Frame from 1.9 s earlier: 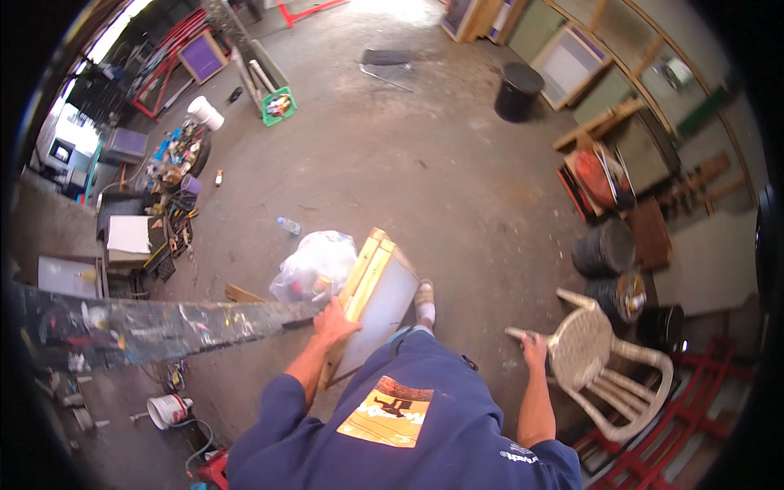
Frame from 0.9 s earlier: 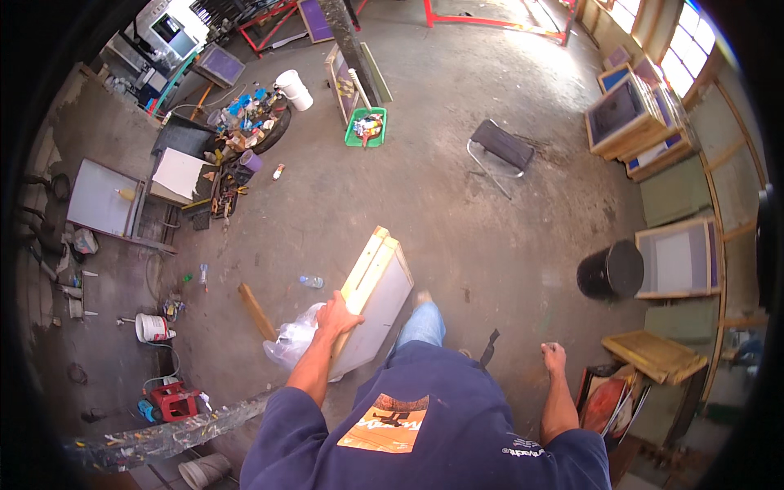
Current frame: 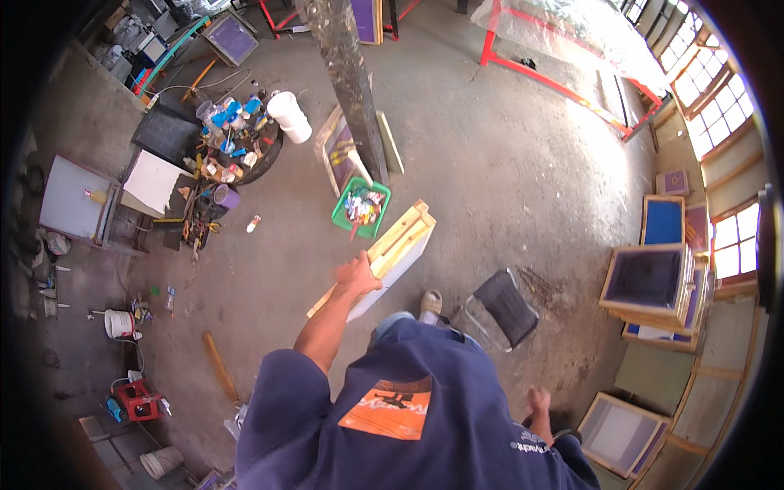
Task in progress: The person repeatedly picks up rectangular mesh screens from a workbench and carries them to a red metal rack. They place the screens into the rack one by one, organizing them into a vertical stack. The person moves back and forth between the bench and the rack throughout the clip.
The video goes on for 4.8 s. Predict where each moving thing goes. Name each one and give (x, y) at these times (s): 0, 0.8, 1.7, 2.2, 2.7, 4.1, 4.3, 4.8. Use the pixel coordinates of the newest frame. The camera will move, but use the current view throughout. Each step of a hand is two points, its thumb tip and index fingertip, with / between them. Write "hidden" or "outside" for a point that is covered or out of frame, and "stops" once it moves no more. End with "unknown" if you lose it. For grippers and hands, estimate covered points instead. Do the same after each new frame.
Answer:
pair of wooden screens with white mesh: (383, 257) (398, 168) (407, 144) stops
left hand: (380, 286)/(365, 258) (401, 167)/(384, 151) (432, 111)/(430, 125) (327, 27)/(321, 33) (334, 53)/(335, 59) (227, 45)/(224, 50) (222, 34)/(220, 39) (221, 31)/(215, 35)
right hand: (532, 391)/(534, 393) (582, 227)/(583, 232) (483, 50)/(484, 52) (431, 31)/(432, 33) (343, 7)/(343, 7) (255, 20)/(256, 21) (248, 18)/(249, 19) (223, 26)/(222, 28)

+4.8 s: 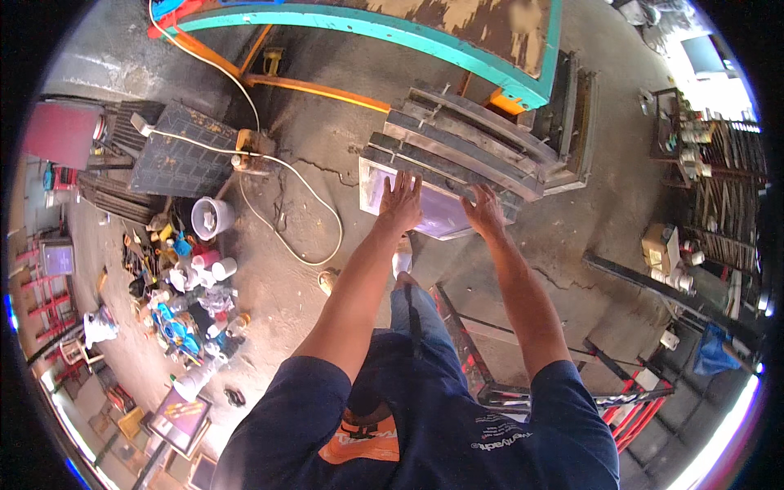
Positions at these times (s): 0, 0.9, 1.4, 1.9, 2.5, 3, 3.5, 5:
metal-framed plain purple screen: (429, 202) (410, 249) (317, 326) (279, 419) (298, 459) (290, 473) (277, 488) (163, 459)
metal-framed purple screen with red patch: hidden (415, 210) (403, 247) (280, 334) (226, 427) (222, 456) (218, 463) (153, 437)
left hand: (417, 211)/(416, 175) (406, 260)/(403, 256) (312, 376)/(303, 373) (281, 451)/(284, 453) (291, 481)/(299, 483) outside outside (163, 470)/(165, 471)
right hand: (463, 202)/(471, 186) (445, 214)/(458, 187) (416, 247)/(419, 220) (305, 335)/(293, 315) (225, 428)/(216, 418) (219, 458)/(210, 447) (217, 464)/(212, 457) (157, 443)/(156, 439)

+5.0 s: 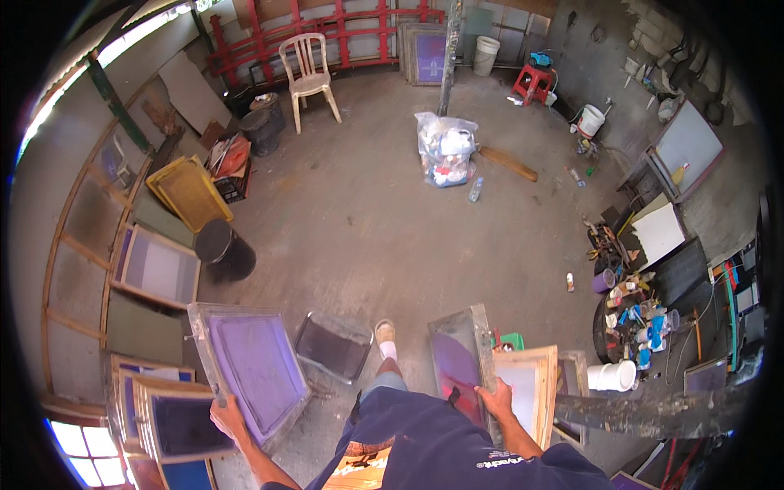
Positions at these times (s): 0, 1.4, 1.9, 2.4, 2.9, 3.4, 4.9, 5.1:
metal-framed plain purple screen: (251, 371) (324, 107) (342, 71) (369, 58) (388, 54) (414, 48) (438, 43) (440, 44)
metal-framed purple screen with red patch: (462, 365) (398, 77) (406, 55) (433, 44) (464, 44) (484, 45) (481, 44) (478, 41)
left hand: (233, 397)/(223, 400) (317, 110)/(307, 115) (340, 75)/(333, 76) (362, 59)/(355, 60) (383, 53)/(377, 55) (410, 46)/(403, 49) (436, 44)/(432, 44) (438, 45)/(435, 45)
right hand: (478, 389)/(490, 380) (415, 104)/(424, 103) (420, 78)/(426, 80) (443, 64)/(449, 68) (475, 63)/(479, 65) (492, 63)/(497, 66) (492, 61)/(497, 63) (489, 58)/(494, 59)

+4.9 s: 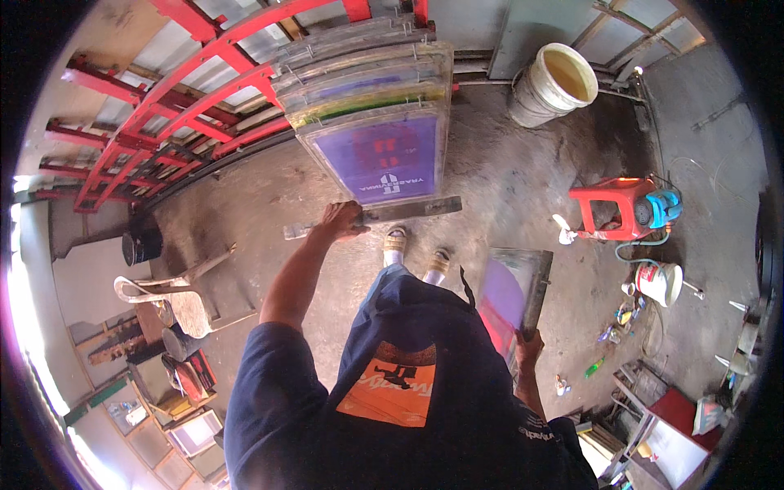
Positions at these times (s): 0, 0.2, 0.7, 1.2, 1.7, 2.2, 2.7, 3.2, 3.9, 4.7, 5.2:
metal-framed plain purple screen: (374, 216) (386, 195) (384, 171) (363, 164) (363, 164) (363, 164) hidden hidden hidden hidden hidden
metal-framed purple screen with red patch: (511, 306) (502, 307) (465, 277) (392, 222) (348, 208) (357, 213) (270, 242) hidden hidden hidden hidden
left hand: (367, 232)/(358, 216) (379, 207)/(372, 191) (378, 165)/(376, 154) (323, 244)/(315, 239) (353, 355)/(357, 356) (363, 389)/(367, 388) (301, 414)/(306, 411) (340, 402)/(350, 394) (350, 475)/(356, 471) outside outside
right hand: (515, 331)/(527, 333) (510, 333)/(522, 335) (493, 325)/(507, 325) (457, 271)/(470, 256) (404, 212)/(402, 192) (397, 174)/(391, 155) (272, 295)/(268, 287) (224, 338)/(223, 335) (271, 463)/(269, 461) outside outside/(301, 488)

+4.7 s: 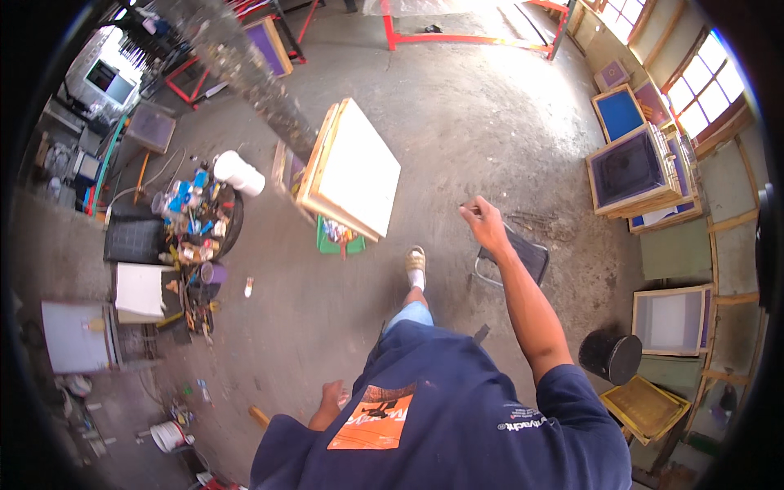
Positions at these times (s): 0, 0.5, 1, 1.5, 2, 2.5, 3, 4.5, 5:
left hand: (341, 376)/(343, 381) (393, 76)/(391, 81) (384, 160)/(380, 168) (312, 79)/(315, 88) (285, 85)/(287, 88) (261, 106)/(266, 105) (182, 106)/(181, 109) (134, 119)/(131, 124) (138, 120)/(135, 123)
right hand: (467, 216)/(474, 217) (529, 298)/(530, 303) (476, 42)/(477, 44) (418, 51)/(417, 54) (358, 41)/(360, 43) (249, 50)/(250, 50) (241, 66)/(245, 66) (142, 108)/(143, 108) (134, 124)/(132, 126)

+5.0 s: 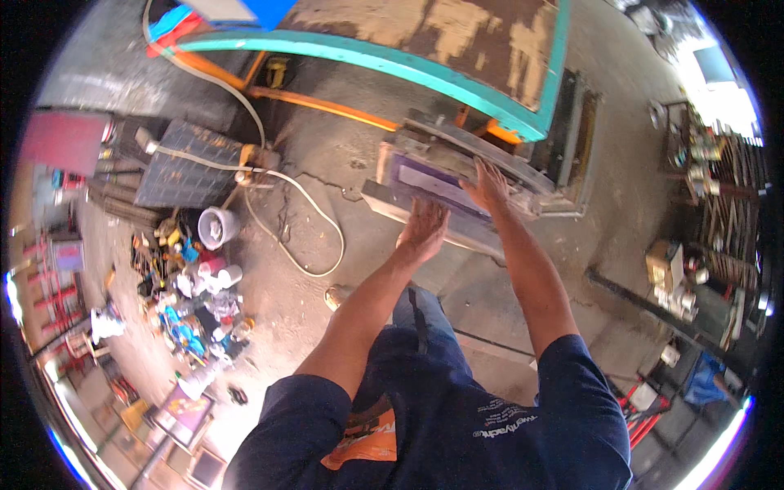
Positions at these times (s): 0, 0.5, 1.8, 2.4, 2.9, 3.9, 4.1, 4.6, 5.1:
metal-framed grey-mauve screen: (435, 223) (419, 267) (296, 447) (295, 467) (282, 484) (219, 479) (204, 472) (152, 440) (129, 414)
wooden purple screen with white strip: (441, 181) (422, 237) (230, 414) (218, 444) (214, 458) (184, 453) (175, 448) (148, 424) (120, 391)
left hand: (436, 230)/(443, 205) (394, 299)/(392, 288) (281, 474)/(289, 476) outside outside (208, 488)/outside (195, 482)/(198, 484) (147, 452)/(148, 453) (123, 425)/(123, 426)
right hand: (463, 183)/(479, 160) (447, 232)/(455, 216) (229, 415)/(219, 404) (215, 446)/(207, 437) (211, 458)/(205, 450) (189, 456)/(187, 452) (180, 451)/(178, 447) (152, 427)/(149, 423) (125, 397)/(124, 393)

